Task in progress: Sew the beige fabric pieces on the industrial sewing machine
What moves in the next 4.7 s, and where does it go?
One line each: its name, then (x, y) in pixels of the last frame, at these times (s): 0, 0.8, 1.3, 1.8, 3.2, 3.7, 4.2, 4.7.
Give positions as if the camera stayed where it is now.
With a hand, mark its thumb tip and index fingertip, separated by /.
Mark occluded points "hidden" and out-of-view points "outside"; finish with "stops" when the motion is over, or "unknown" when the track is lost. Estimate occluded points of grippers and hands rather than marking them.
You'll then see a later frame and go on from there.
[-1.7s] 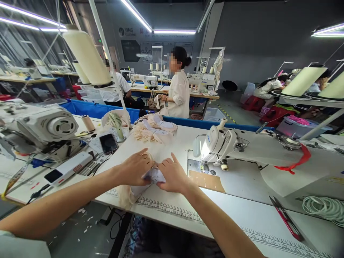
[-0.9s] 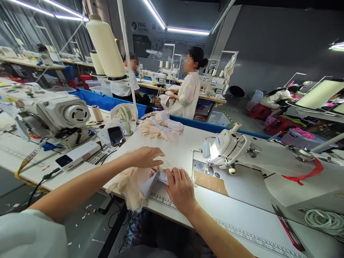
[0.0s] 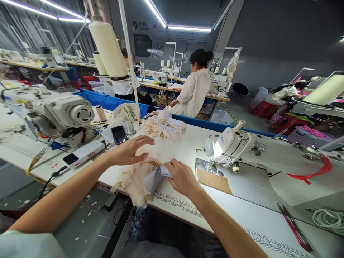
large stack of beige fabric pieces: (137, 179) (152, 175) (153, 194) (152, 189) (175, 199) (125, 217) (108, 210) (93, 205)
large white paper pattern: (156, 177) (165, 153) (156, 166) (154, 144) hidden (183, 163) (130, 133) (93, 152)
left hand: (148, 154)/(156, 148) (160, 164)/(170, 152) unknown
right hand: (171, 176)/(166, 167) (175, 147)/(171, 145) (173, 154)/(168, 152) (160, 146)/(155, 145) unknown

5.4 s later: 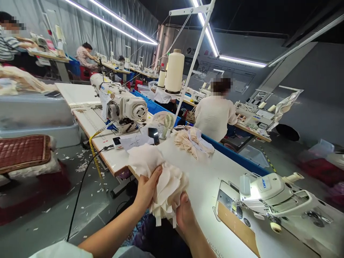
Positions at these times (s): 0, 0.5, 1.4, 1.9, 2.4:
large stack of beige fabric pieces: (160, 181) (166, 185) (175, 171) (183, 156) (182, 155)
left hand: (163, 167)/(159, 161) (166, 171)/(161, 164) (166, 155)/(162, 155) unknown
right hand: (184, 194)/(171, 176) (174, 187)/(171, 174) (182, 171)/(181, 165) (187, 161)/(189, 156) (190, 163)/(192, 161)

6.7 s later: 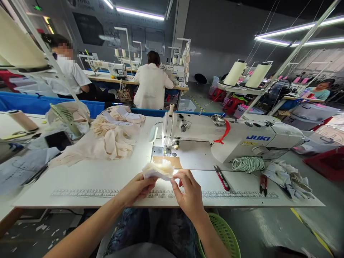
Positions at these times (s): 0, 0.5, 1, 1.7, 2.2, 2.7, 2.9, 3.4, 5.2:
small stack of beige fabric pieces: (160, 170) (153, 169) (155, 173) (153, 179) (155, 183) (154, 189) (155, 188) (156, 195) outside
small white paper pattern: (156, 175) (151, 174) (155, 192) hidden hidden hidden hidden hidden hidden
left hand: (159, 177)/(150, 187) (151, 175)/(150, 186) (150, 177)/(158, 179) (156, 190)/(155, 184) (155, 195)/(162, 181) (147, 203)/(161, 177) (148, 203)/(161, 177) (155, 201)/(162, 174) (212, 250)/(208, 253)
right hand: (175, 179)/(173, 179) (167, 186)/(160, 184) (158, 203)/(150, 206) (159, 186)/(156, 179) (160, 185)/(160, 177) (163, 188)/(161, 183) (164, 189)/(159, 186) (164, 192)/(161, 185) outside

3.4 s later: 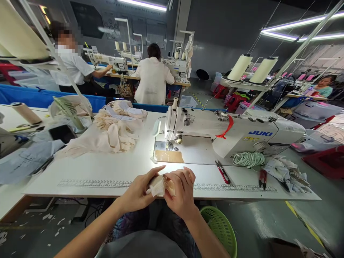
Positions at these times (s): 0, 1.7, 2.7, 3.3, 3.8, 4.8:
small stack of beige fabric pieces: (160, 186) (222, 252) (250, 254) outside (249, 255) (158, 153)
left hand: (159, 191)/(165, 167) (211, 238)/(208, 241) (247, 247)/(228, 243) (229, 223)/(216, 223) (244, 239)/(236, 243) (159, 149)/(155, 154)
right hand: (168, 183)/(165, 176) (225, 253)/outside (250, 253)/outside outside outside (157, 154)/(162, 155)

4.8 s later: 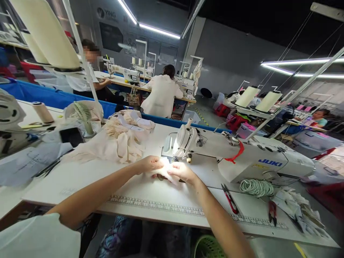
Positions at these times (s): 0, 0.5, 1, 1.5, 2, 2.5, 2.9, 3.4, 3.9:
small stack of beige fabric pieces: (166, 170) (166, 168) (166, 168) (164, 168) (161, 166) (159, 174) (164, 166) stops
left hand: (167, 166)/(162, 170) (167, 162)/(158, 168) (167, 165)/(161, 168) (164, 165)/(160, 166) (166, 171)/(166, 179) unknown
right hand: (165, 171)/(169, 172) (167, 169)/(167, 170) (165, 168)/(167, 171) (167, 168)/(169, 172) (168, 170)/(167, 175) (170, 175)/(164, 173) (173, 171)/(167, 169) stops

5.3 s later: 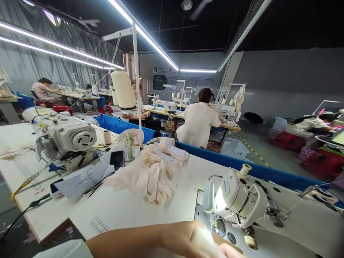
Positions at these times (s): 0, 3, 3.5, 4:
small stack of beige fabric pieces: (207, 242) hidden hidden (210, 255)

